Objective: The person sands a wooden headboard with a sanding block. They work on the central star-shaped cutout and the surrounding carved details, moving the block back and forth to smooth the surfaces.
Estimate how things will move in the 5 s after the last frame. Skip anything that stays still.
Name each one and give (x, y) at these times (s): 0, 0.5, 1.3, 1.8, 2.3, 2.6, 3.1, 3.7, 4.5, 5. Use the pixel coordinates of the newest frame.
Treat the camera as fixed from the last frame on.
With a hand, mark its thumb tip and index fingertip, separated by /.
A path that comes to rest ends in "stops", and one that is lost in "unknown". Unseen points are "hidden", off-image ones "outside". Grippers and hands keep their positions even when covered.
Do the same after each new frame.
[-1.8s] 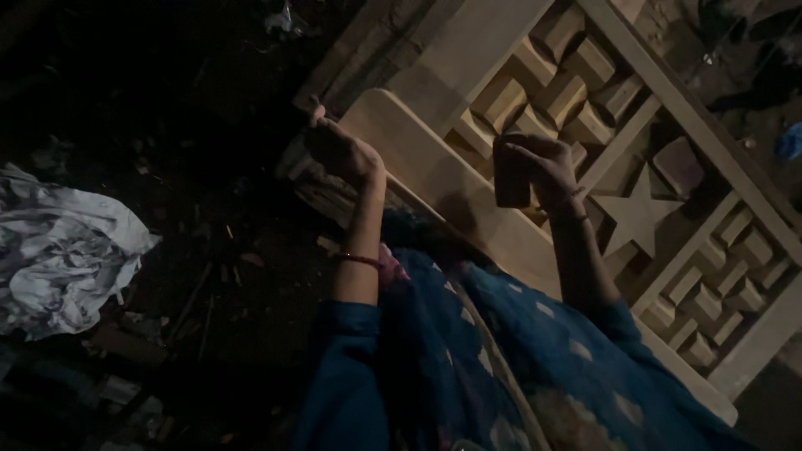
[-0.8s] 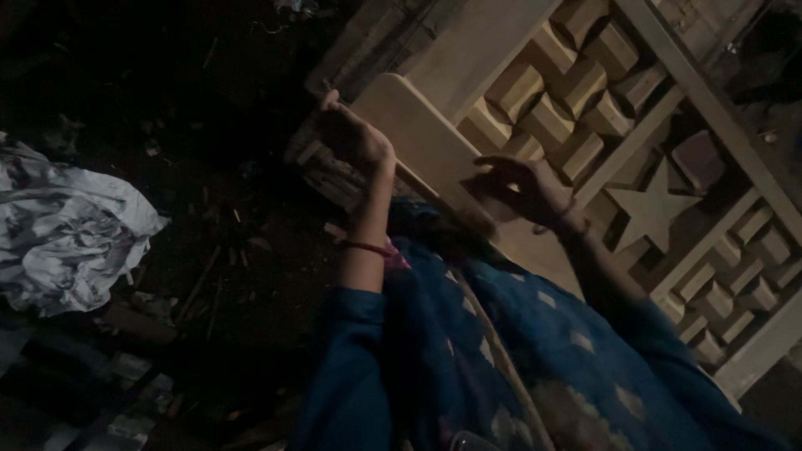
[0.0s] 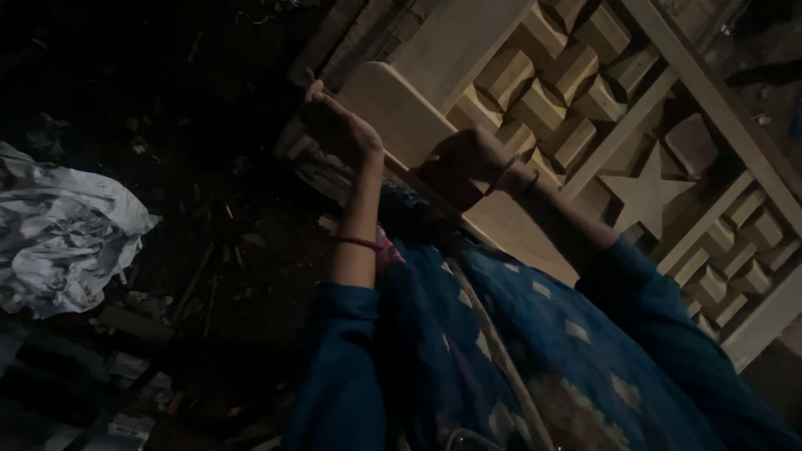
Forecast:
reddish-brown sandpaper block: (451, 184) (514, 149) (507, 133) (489, 144) (485, 130) (470, 132) (499, 135) (424, 154) (499, 149) (475, 86)
left hand: (327, 106)/(319, 81) (316, 100)/(315, 81) (330, 100)/(322, 78) (320, 90)/(322, 73) (330, 97)/(323, 71) (321, 95)/(322, 75) (330, 99)/(323, 74) (324, 97)/(318, 68) (319, 83)/(323, 69) (323, 86)/(327, 69)
right hand: (441, 164)/(435, 157) (508, 127)/(500, 116) (512, 90)/(496, 74) (493, 129)/(481, 97) (487, 121)/(482, 82) (478, 119)/(477, 80) (492, 106)/(477, 83) (429, 137)/(423, 126) (499, 120)/(490, 111) (497, 43)/(494, 35)

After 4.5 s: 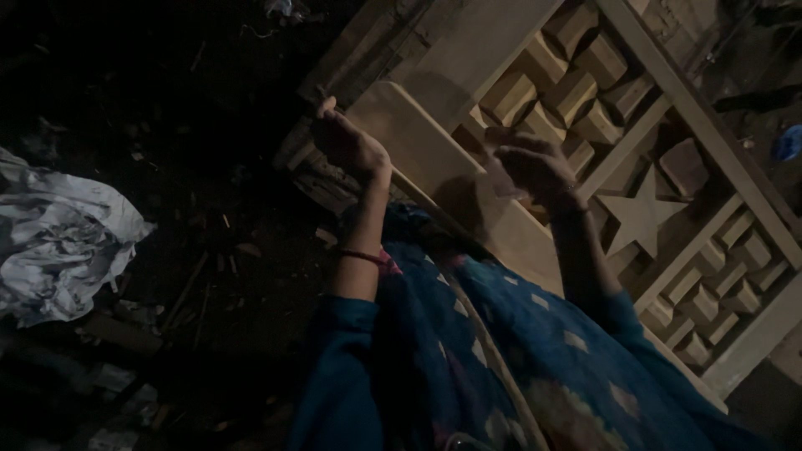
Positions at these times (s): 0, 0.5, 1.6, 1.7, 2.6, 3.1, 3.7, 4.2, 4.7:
reddish-brown sandpaper block: (504, 173) (481, 114) (484, 135) (491, 144) (470, 145) (457, 155) (415, 157) (493, 195) (475, 218)
right hand: (504, 146)/(495, 137) (503, 74)/(500, 66) (497, 141)/(503, 126) (498, 143)/(507, 127) (484, 124)/(487, 115) (443, 151)/(442, 123) (407, 149)/(408, 147) (488, 185)/(496, 188) (468, 210)/(464, 208)

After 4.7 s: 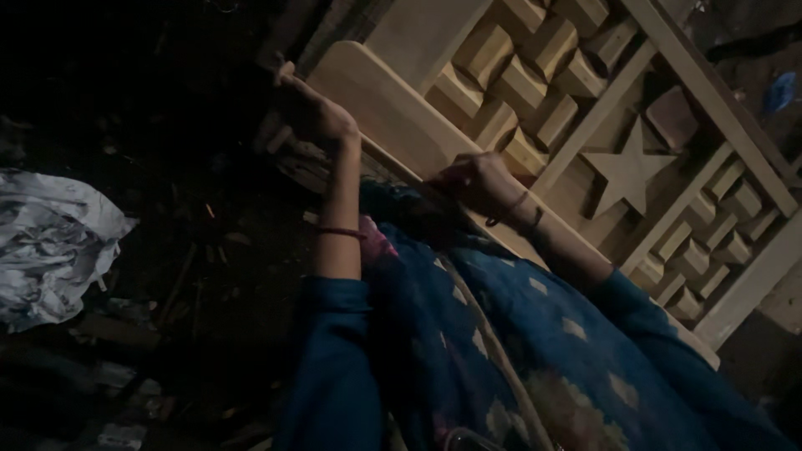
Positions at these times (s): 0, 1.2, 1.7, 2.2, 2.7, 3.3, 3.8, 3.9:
reddish-brown sandpaper block: (451, 188) (510, 126) (553, 131) (714, 279) (739, 331) (667, 302) (552, 231) (529, 220)
left hand: (293, 85)/(289, 64) (299, 83)/(296, 66) (295, 88)/(293, 66) (261, 95)/(249, 85) (249, 80)/(220, 80) (230, 88)/(191, 88) (238, 59)/(191, 45) (238, 53)/(190, 43)
right hand: (443, 179)/(439, 178) (519, 110)/(507, 91) (545, 118)/(548, 106) (709, 277)/(711, 263) (747, 328)/(746, 320) (675, 300)/(676, 289) (546, 237)/(566, 219) (520, 223)/(542, 204)

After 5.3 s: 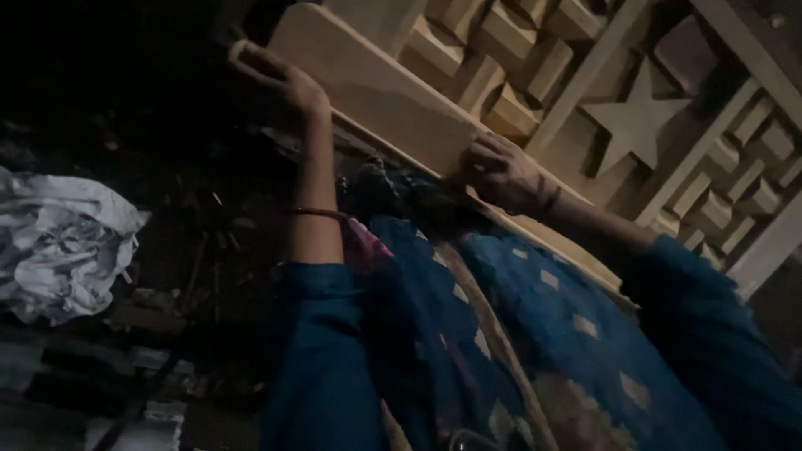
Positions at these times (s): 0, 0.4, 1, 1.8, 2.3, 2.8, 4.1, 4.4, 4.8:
reddish-brown sandpaper block: (471, 165) (477, 159) (396, 130) (419, 110) (369, 112) (351, 88) (442, 112) (440, 147) (482, 164)
right hand: (460, 183)/(459, 180) (487, 155)/(485, 157) (392, 131)/(391, 128) (426, 102)/(419, 89) (378, 97)/(373, 94) (365, 81)/(363, 71) (447, 128)/(434, 126) (454, 156)/(437, 142) (494, 175)/(483, 170)

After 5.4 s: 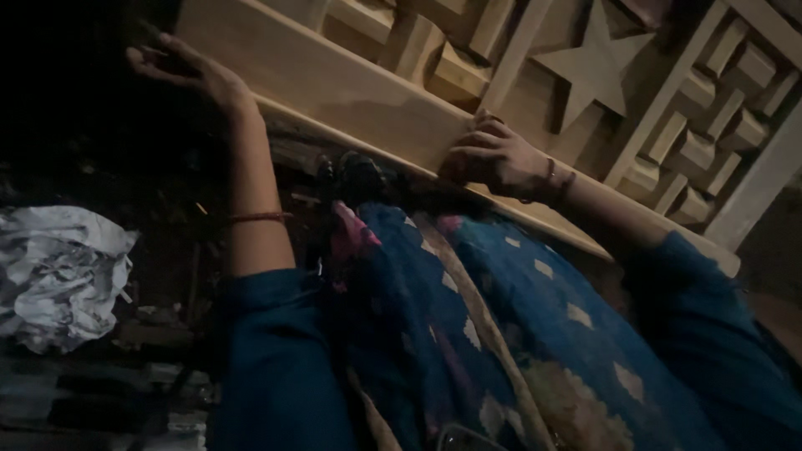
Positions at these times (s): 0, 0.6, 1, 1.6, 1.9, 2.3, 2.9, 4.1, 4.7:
reddish-brown sandpaper block: (460, 160) (415, 151) (465, 158) (476, 172) (485, 140) (478, 167) (487, 172) (492, 189) (484, 186)
left hand: (178, 52)/(155, 30) (288, 87)/(244, 106) (273, 77)/(233, 100) (260, 69)/(218, 88) (244, 71)/(206, 92) (249, 71)/(209, 89) (246, 75)/(207, 94) (251, 65)/(206, 85) (238, 72)/(201, 86)
right hand: (472, 176)/(457, 168) (422, 174)/(401, 165) (468, 180)/(449, 172) (487, 195)/(462, 171) (483, 150)/(469, 138) (475, 162)/(472, 154) (483, 169)/(479, 160) (492, 204)/(480, 189) (489, 209)/(475, 191)

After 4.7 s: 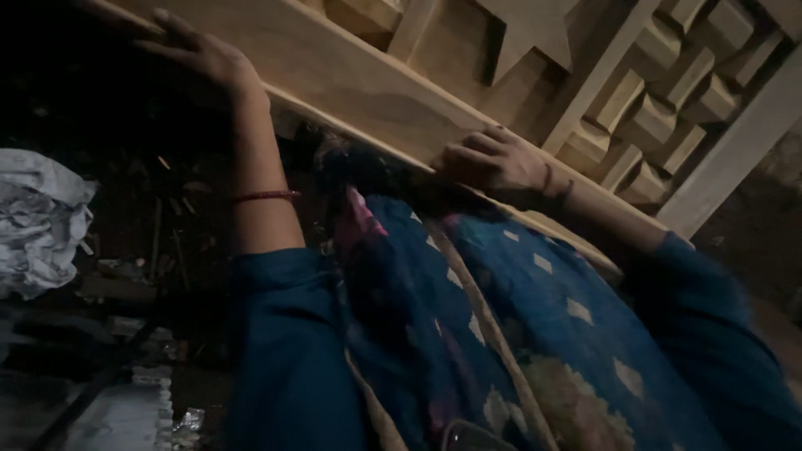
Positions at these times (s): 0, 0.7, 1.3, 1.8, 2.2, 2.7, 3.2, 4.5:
reddish-brown sandpaper block: (451, 164) (480, 177) (507, 153) (500, 166) (492, 185) (499, 190) (495, 180) outside
left hand: (178, 29)/(138, 45) (173, 29)/(133, 48) (171, 27)/(133, 49) (175, 31)/(132, 52) (173, 34)/(136, 54) (187, 43)/(146, 60) (206, 49)/(162, 67) outside
right hand: (456, 189)/(441, 169) (478, 187)/(468, 174) (493, 153)/(488, 146) (486, 170)/(483, 159) (482, 182)/(477, 176) (493, 180)/(480, 173) (481, 163)/(475, 166) outside

